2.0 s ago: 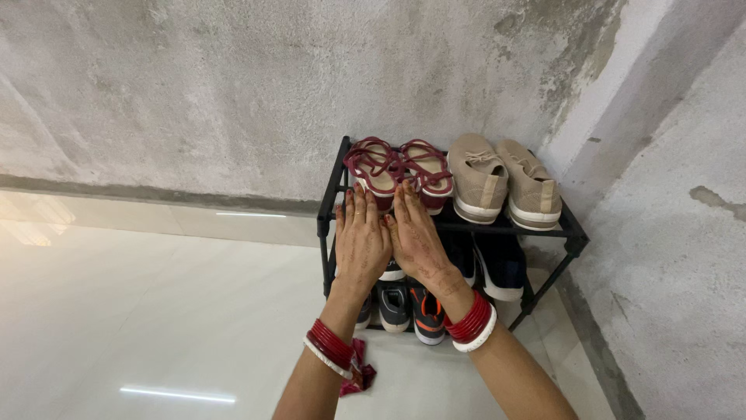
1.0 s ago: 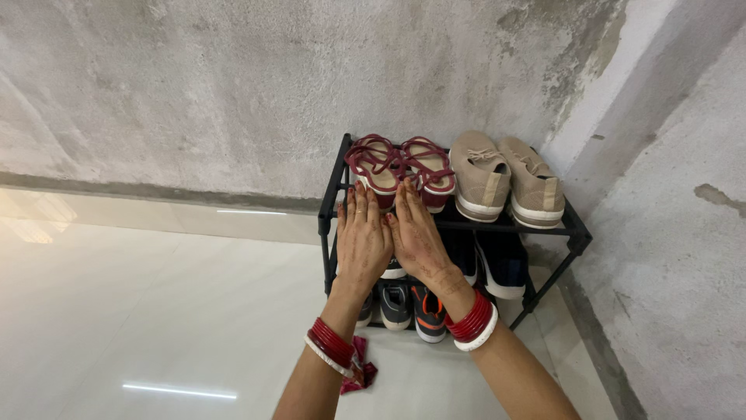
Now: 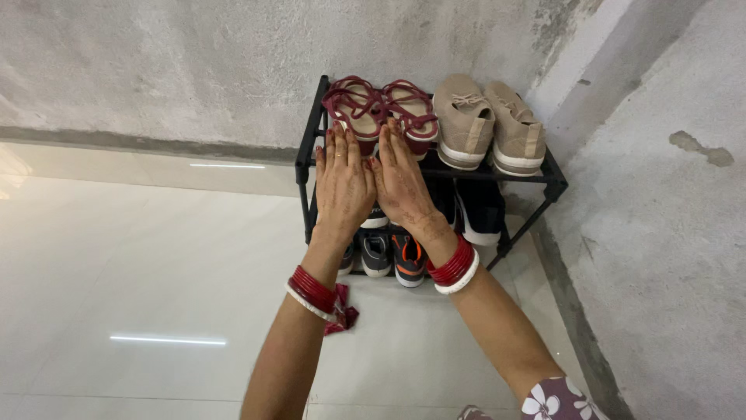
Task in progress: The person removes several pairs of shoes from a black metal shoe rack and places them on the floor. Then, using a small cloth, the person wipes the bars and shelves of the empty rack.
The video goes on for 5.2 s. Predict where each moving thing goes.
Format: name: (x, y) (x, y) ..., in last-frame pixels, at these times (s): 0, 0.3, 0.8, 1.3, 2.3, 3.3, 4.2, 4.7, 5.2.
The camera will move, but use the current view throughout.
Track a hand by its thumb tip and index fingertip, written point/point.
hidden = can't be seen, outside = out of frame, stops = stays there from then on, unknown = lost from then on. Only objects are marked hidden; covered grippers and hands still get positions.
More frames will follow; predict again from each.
maroon strappy sandal: (354, 108) (354, 108) (354, 108) (360, 115) (357, 104) (233, 135) (188, 232) (204, 261) (209, 267)
left hand: (367, 160)/(345, 128) (368, 160)/(347, 129) (367, 158)/(351, 130) (365, 158)/(353, 128) (366, 148)/(358, 113) (246, 185)/(229, 149) (191, 261)/(174, 238) (201, 302)/(183, 270) (214, 274)/(195, 257)
right hand: (373, 159)/(387, 127) (375, 158)/(389, 124) (376, 156)/(390, 123) (372, 154)/(378, 122) (377, 147)/(377, 120) (256, 182)/(251, 150) (201, 259)/(183, 235) (217, 287)/(193, 266) (216, 279)/(192, 256)

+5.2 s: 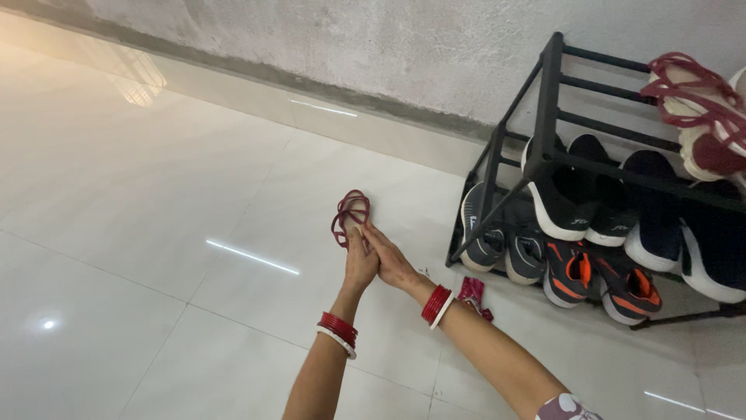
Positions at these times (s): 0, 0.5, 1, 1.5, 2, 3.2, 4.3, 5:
maroon strappy sandal: (696, 111) (696, 111) (696, 111) (696, 111) (676, 118) (641, 87) (396, 213) (391, 225)
left hand: (373, 247)/(358, 223) (413, 206)/(397, 174) (589, 196)/(588, 144) (735, 181)/(720, 145) (725, 186)/(715, 140) (683, 199)/(718, 146) (396, 259)/(403, 222) (388, 266)/(395, 240)
right hand: (378, 254)/(363, 226) (411, 221)/(413, 175) (608, 193)/(650, 145) outside outside (708, 201)/outside (418, 245)/(418, 210) (409, 258)/(405, 232)

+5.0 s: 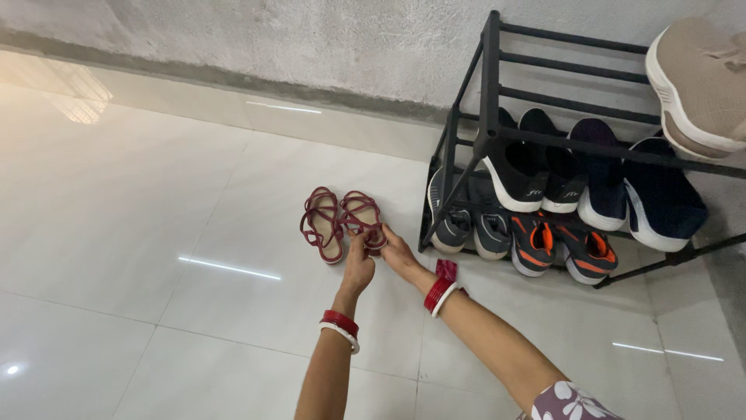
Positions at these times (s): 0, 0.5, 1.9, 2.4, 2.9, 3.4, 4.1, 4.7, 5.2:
beige knit sneaker: (699, 87) (699, 87) (699, 87) (699, 87) (696, 87) (700, 81) (574, 50) (337, 143) (283, 239)
left hand: (363, 259)/(368, 232) (367, 239)/(360, 223) (573, 176)/(586, 128) (689, 163)/(695, 113) (711, 155)/(706, 102) (689, 163)/(701, 110) (570, 158)/(564, 102) (359, 230)/(331, 189) (303, 300)/(283, 271)
right hand: (383, 248)/(376, 223) (378, 237)/(374, 214) (603, 179)/(615, 129) (728, 156)/outside (744, 147)/outside (740, 143)/outside (608, 136)/(633, 115) (357, 213)/(366, 189) (311, 284)/(297, 264)

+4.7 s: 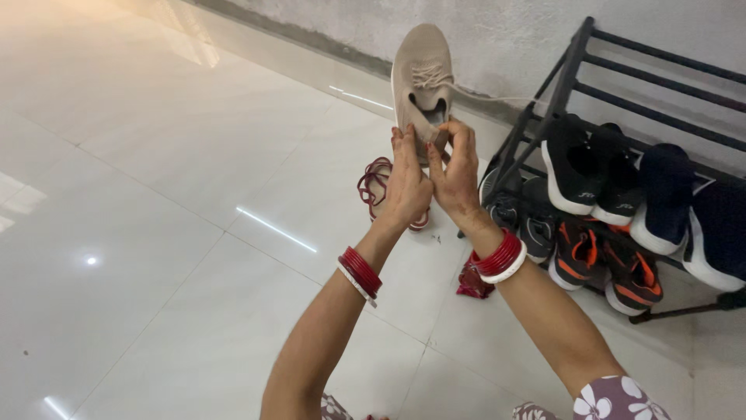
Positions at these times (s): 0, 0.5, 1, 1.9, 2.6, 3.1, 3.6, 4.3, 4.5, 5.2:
beige knit sneaker: (423, 89) (345, 175) (335, 199) (342, 201) stops
beige knit sneaker: outside outside outside outside outside outside outside (615, 64) (529, 73) (325, 183)
left hand: (422, 168)/(409, 124) (348, 231)/(338, 202) (350, 239)/(330, 219) (412, 175)/(409, 155) (677, 152)/(702, 112) outside outside (678, 195)/(674, 127) (575, 191)/(548, 133) (337, 212)/(321, 209)
right hand: (428, 146)/(441, 127) (361, 216)/(354, 194) (353, 232)/(344, 211) (424, 173)/(418, 155) (707, 155)/(711, 123) outside outside (714, 137)/(719, 132) (595, 140)/(600, 137) (337, 215)/(339, 210)

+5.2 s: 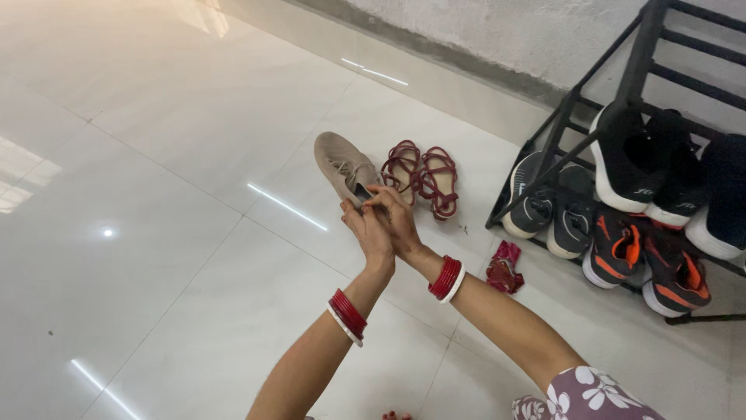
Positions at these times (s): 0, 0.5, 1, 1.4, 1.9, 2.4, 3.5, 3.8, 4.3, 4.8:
beige knit sneaker: (349, 170) (328, 194) (324, 205) (326, 214) (325, 194) stops
black slip-on shoe: (625, 157) (625, 157) (625, 157) (625, 157) (625, 157) (625, 157) (657, 137) (669, 134) (620, 157) (578, 217)
left hand: (365, 206)/(347, 200) (335, 222)/(327, 219) (326, 228)/(323, 228) (336, 245)/(328, 253) (372, 218)/(373, 209) (484, 204)/(482, 188) (643, 202)/(627, 164) (648, 201)/(627, 164) (636, 222)/(596, 189) (580, 273)/(550, 256)
right hand: (366, 210)/(368, 205) (347, 214)/(340, 222) (338, 237)/(334, 231) (347, 250)/(352, 237) (380, 239)/(377, 208) (486, 217)/(489, 188) (639, 208)/(688, 165) (643, 198)/(675, 175) (638, 225)/(642, 212) (578, 278)/(573, 259)

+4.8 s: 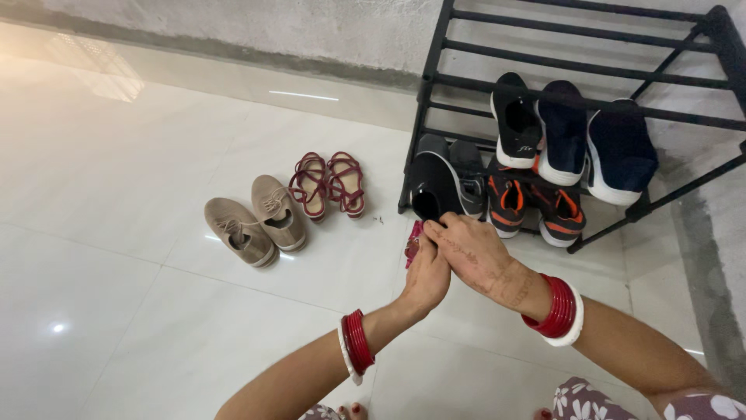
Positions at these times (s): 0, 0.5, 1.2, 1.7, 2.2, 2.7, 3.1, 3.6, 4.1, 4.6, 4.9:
black slip-on shoe: (434, 191) (359, 222) (318, 221) (311, 203) stops
black slip-on shoe: (515, 121) (515, 121) (515, 121) (515, 121) (515, 121) (527, 106) (527, 104) (490, 149) (408, 203) (371, 189) (368, 179)
left hand: (446, 238)/(430, 231) (382, 248)/(378, 249) (339, 238)/(333, 235) (312, 225)/(297, 215) (391, 198)/(394, 179) (511, 156)/(508, 119) (535, 147)/(536, 122) (511, 191)/(506, 171) (424, 250)/(419, 227) (374, 215)/(373, 209) (371, 200)/(370, 194)
right hand: (442, 243)/(435, 229) (372, 253)/(373, 249) (334, 239)/(334, 233) (333, 223)/(328, 189) (394, 190)/(385, 175) (524, 155)/(554, 110) (535, 157)/(541, 137) (515, 189)/(514, 176) (420, 251)/(416, 237) (373, 220)/(371, 210) (374, 202)/(374, 191)

